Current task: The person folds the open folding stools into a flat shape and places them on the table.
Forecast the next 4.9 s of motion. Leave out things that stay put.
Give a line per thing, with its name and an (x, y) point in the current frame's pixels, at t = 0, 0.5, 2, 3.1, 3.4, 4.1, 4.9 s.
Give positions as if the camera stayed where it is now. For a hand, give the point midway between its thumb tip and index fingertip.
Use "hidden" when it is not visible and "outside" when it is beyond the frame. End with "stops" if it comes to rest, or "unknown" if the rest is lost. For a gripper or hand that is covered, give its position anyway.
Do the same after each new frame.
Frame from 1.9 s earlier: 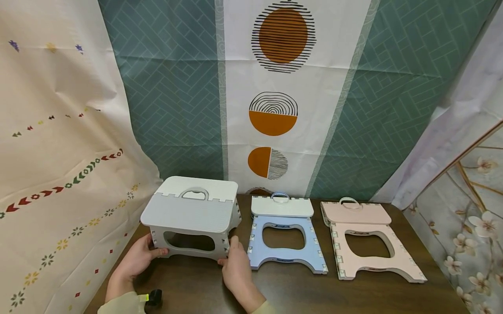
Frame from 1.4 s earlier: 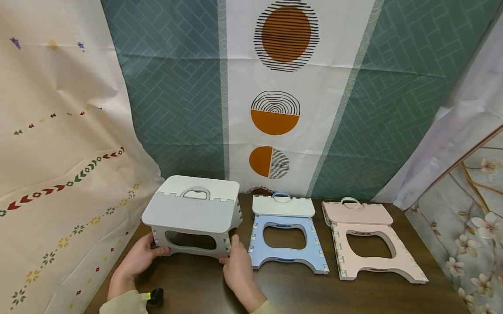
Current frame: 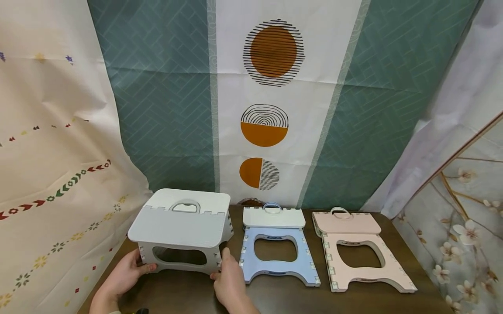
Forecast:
right hand: (215, 271) (215, 271) (213, 269) (214, 269) (211, 269) (216, 261) (215, 259)

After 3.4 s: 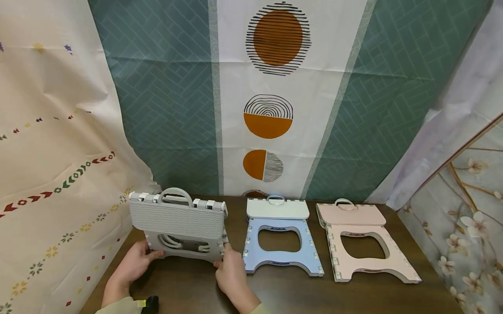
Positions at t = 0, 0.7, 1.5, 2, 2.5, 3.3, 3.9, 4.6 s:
gray folding stool: (182, 227) (181, 228) (184, 223) (184, 217) (188, 218) (192, 232) (193, 234) (194, 228)
right hand: (216, 260) (221, 252) (219, 250) (220, 245) (219, 245) (217, 251) (212, 263) (216, 257)

